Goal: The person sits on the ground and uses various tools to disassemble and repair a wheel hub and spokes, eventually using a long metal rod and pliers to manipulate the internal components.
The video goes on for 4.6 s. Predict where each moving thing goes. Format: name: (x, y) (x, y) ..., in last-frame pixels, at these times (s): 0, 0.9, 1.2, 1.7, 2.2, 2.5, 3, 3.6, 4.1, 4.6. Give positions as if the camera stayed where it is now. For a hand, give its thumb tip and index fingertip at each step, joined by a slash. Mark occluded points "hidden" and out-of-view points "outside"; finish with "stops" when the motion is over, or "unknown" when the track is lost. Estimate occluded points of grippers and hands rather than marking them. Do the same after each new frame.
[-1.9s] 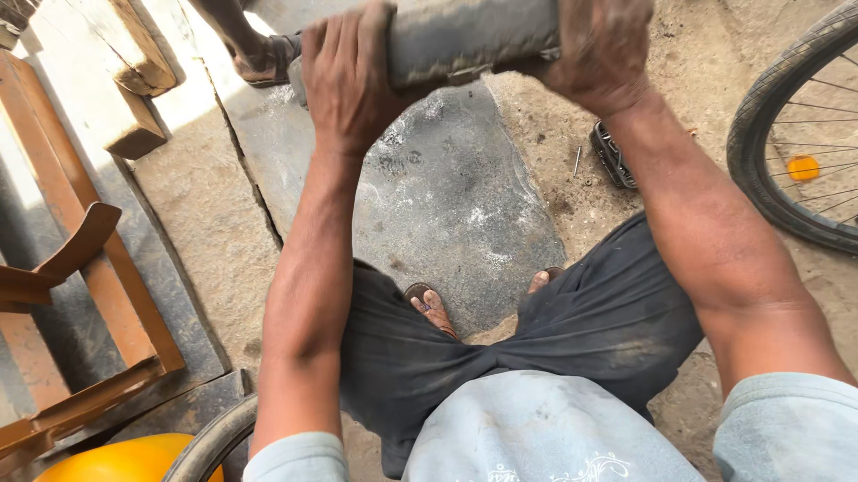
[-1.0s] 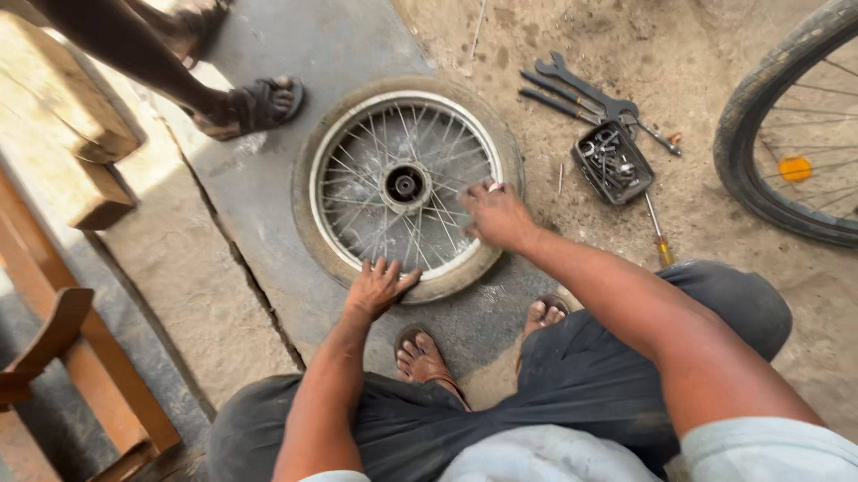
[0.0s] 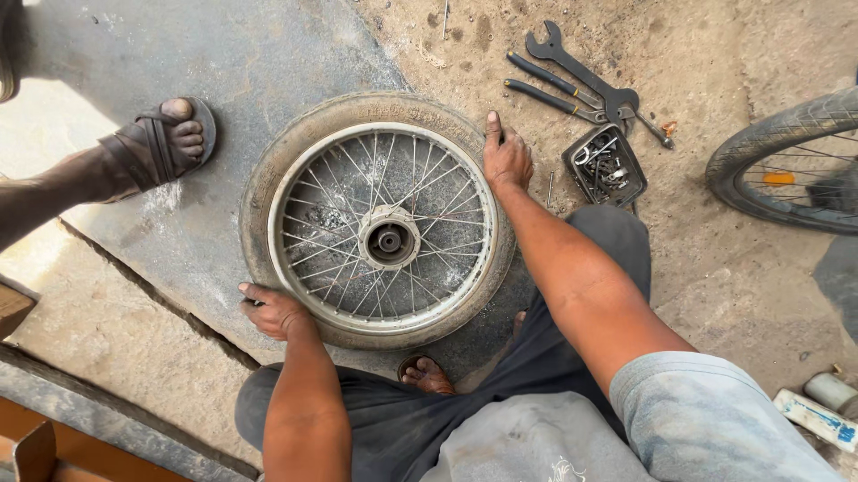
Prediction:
spoked wheel with dusty tire: (385, 230) (380, 238) (385, 223) (389, 214) (386, 217) (381, 217) (379, 201) (379, 218) (376, 184) (376, 184)
left hand: (240, 287)/(241, 306) (232, 291)/(245, 304) (234, 222)/(214, 234) (245, 260)/(245, 276) (239, 266)/(240, 273) (235, 253)/(239, 263) (246, 266)/(247, 282) (251, 285)/(267, 286) (234, 265)/(243, 275) (248, 263)/(250, 272)
right hand: (494, 116)/(502, 133) (489, 124)/(496, 136) (540, 187)/(530, 195) (535, 146)/(532, 159) (538, 158)/(538, 171) (532, 158)/(527, 175) (523, 150)/(516, 164) (526, 152)/(526, 165) (525, 162)/(531, 166) (534, 144)/(539, 149)

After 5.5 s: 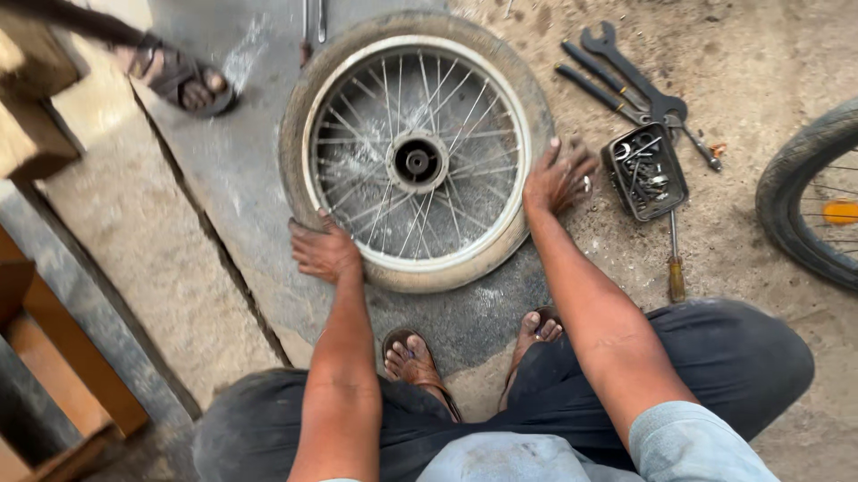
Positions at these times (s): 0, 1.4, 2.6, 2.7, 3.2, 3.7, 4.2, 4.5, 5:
spoked wheel with dusty tire: (417, 158) (409, 132) (423, 151) (423, 151) (421, 140) stops
left hand: (317, 209)/(287, 224) (332, 195)/(297, 216) (340, 202)/(305, 216) (339, 202)/(304, 216) (341, 198)/(305, 217) (338, 194)/(304, 211) stops
right hand: (553, 144)/(569, 149) (405, 95)/(400, 80) (446, 209)/(444, 180) (444, 208)/(444, 179) (446, 197)/(447, 179) (438, 189)/(443, 176) (445, 193)/(446, 179) (448, 195)/(449, 179) (443, 192)/(444, 174)

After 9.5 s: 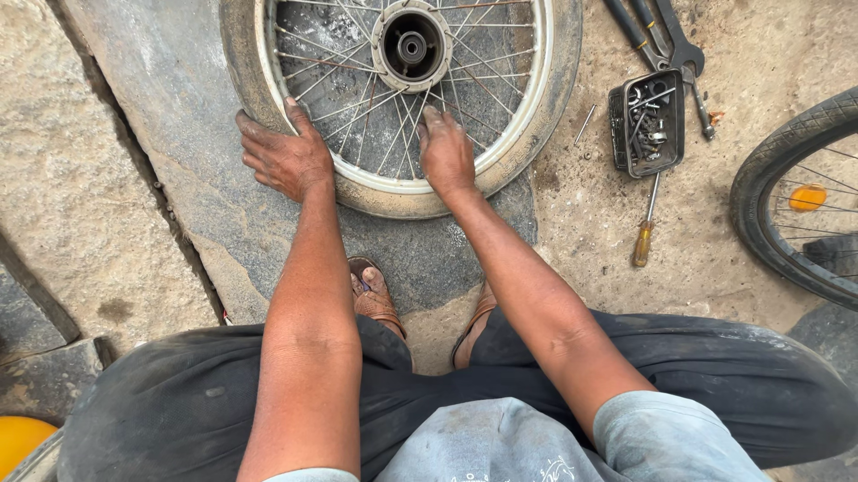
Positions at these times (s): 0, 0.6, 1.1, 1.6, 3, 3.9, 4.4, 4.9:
spoked wheel with dusty tire: (410, 48) (407, 39) (405, 17) (416, 29) (417, 20) stops
left hand: (289, 102)/(237, 113) (284, 89)/(231, 101) (275, 67)/(212, 76) (278, 58)/(215, 66) (278, 57)/(214, 64) stops
right hand: (424, 126)/(427, 112) (423, 109)/(428, 97) (426, 96)/(429, 82) (429, 91)/(433, 73) (424, 89)/(434, 63) (446, 107)/(439, 70) (442, 110)/(441, 94) (444, 110)/(442, 92)

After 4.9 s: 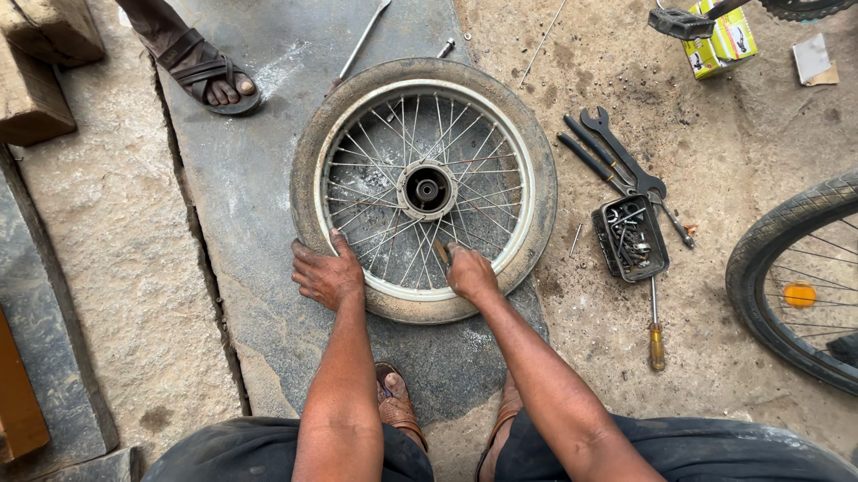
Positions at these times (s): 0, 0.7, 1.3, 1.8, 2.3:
spoked wheel with dusty tire: (425, 190) (428, 185) (435, 183) (496, 191) (496, 191)
left hand: (336, 234)/(292, 244) (335, 237)/(290, 245) (339, 230)/(294, 240) (405, 249)/(374, 222) (458, 220)/(438, 200)
right hand: (456, 265)/(453, 254) (447, 271)/(450, 260) (530, 228)/(531, 214) (584, 214)/(593, 215) (588, 212)/(636, 203)

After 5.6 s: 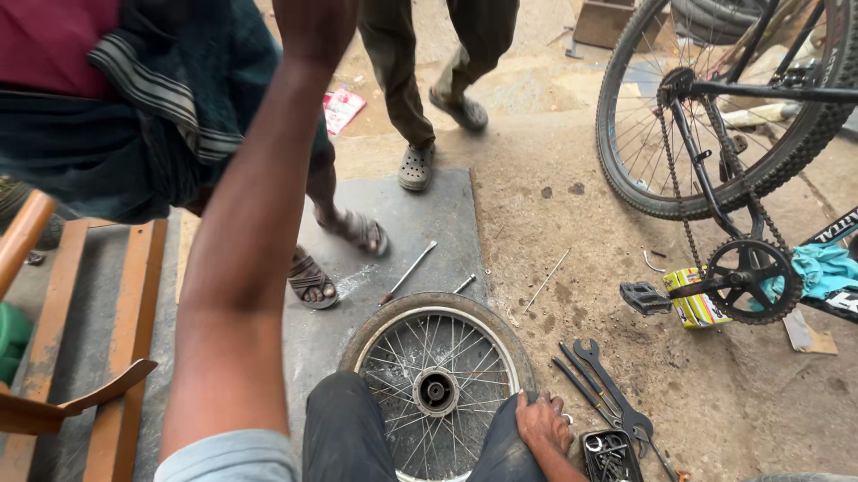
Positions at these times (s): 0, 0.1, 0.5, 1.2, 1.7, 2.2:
long metal axle rod with nut: hidden hidden (416, 336) (406, 391) (409, 398) (406, 401)
right hand: (524, 394)/(544, 395) (522, 393)/(544, 394) (519, 334)/(534, 315) (541, 418)/(489, 327) (514, 414)/(477, 327) (620, 348)/(541, 292)

